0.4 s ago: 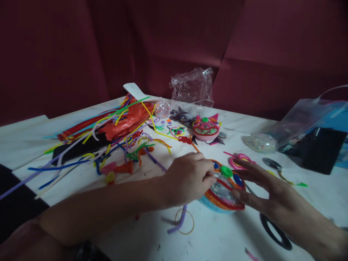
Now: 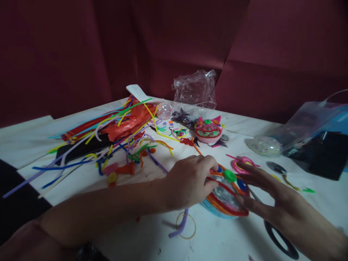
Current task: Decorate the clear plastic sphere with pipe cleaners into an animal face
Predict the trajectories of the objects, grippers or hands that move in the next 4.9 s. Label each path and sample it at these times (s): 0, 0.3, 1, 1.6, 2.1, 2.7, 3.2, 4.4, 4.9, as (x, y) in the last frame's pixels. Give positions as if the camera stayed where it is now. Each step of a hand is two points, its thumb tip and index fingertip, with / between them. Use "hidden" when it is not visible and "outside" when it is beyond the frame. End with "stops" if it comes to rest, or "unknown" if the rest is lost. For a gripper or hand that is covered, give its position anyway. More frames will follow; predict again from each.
left hand: (215, 183)/(215, 173) (203, 171)/(214, 169) (205, 175)/(207, 177) (198, 176)/(205, 177) (198, 177)/(212, 168) (224, 186)/(227, 187) (220, 187)/(221, 192) stops

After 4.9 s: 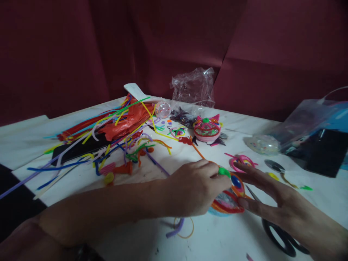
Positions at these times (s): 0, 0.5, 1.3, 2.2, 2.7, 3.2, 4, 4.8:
left hand: (216, 187)/(220, 191) (219, 187)/(224, 192) (221, 192)/(232, 196) (221, 190)/(221, 196) (222, 191)/(223, 198) (220, 192)/(225, 199) (214, 187)/(224, 198) (214, 185)/(227, 192)

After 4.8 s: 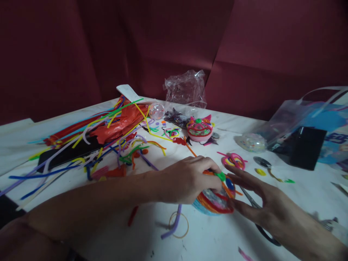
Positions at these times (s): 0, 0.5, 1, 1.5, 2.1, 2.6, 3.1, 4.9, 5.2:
pipe-cleaner face sphere with blue eyes and green nose: (215, 194) (214, 193) (213, 194) (211, 191) (210, 190) (209, 190) (210, 191) (208, 182) (210, 185)
left hand: (207, 184)/(219, 190) (206, 185)/(218, 192) (204, 187)/(216, 195) (202, 185)/(212, 193) (200, 182)/(210, 189) (200, 185)/(210, 190) (199, 189)/(210, 191) (207, 186)/(208, 189) (197, 181)/(208, 185)
right hand: (230, 193)/(223, 168) (230, 196)/(222, 169) (228, 193)/(221, 166) (223, 191)/(218, 163) (227, 195)/(220, 171) (220, 190)/(214, 171) (226, 185)/(216, 169) (205, 134)/(210, 130) (210, 131)/(214, 131)

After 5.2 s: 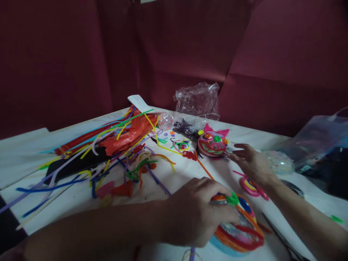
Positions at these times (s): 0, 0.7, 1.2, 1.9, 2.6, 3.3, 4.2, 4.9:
pipe-cleaner face sphere with blue eyes and green nose: (237, 223) (235, 228) (232, 225) (231, 223) (224, 223) (223, 224) stops
left hand: (220, 216)/(235, 222) (222, 214)/(235, 223) (216, 209)/(230, 220) (255, 247)/(244, 208) (231, 211)/(222, 199) (224, 212)/(220, 202) (225, 214)/(222, 204) (223, 210)/(220, 203)
right hand: (226, 147)/(231, 147) (271, 243)/(265, 245) (262, 235)/(262, 234) (260, 230)/(260, 239) (255, 259)/(241, 240) (241, 238)/(244, 227) outside/(243, 228) outside

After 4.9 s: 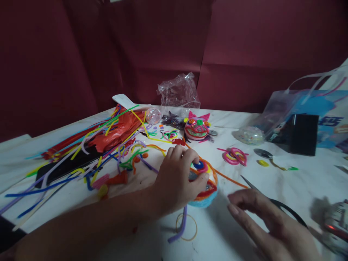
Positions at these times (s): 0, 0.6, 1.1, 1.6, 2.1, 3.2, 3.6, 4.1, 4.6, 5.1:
left hand: (201, 172)/(197, 166) (201, 173)/(198, 168) (204, 173)/(199, 168) (206, 175)/(201, 169) (210, 177)/(204, 162) (205, 181)/(208, 161) (202, 180)/(201, 158) (201, 180)/(197, 177) (201, 183)/(194, 183) (197, 181)/(193, 181)
right hand: (229, 207)/(226, 207) (212, 182)/(211, 164) (221, 175)/(219, 160) (214, 182)/(217, 160) (214, 180)/(213, 157) (220, 183)/(219, 160) (219, 181)/(218, 162) (220, 183)/(220, 163) (220, 183)/(218, 163) (223, 184)/(221, 163)

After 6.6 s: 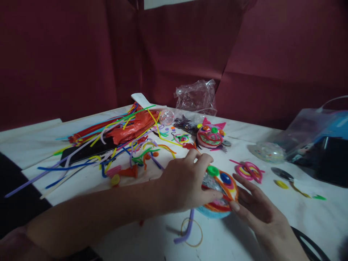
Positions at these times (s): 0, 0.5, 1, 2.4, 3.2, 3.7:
left hand: (220, 196)/(210, 164) (216, 190)/(209, 159) (214, 189)/(206, 161) (211, 187)/(212, 189) (216, 191)/(213, 193) (216, 193)/(214, 194)
right hand: (232, 197)/(232, 176) (231, 195)/(232, 175) (234, 191)/(231, 173) (224, 188)/(225, 168) stops

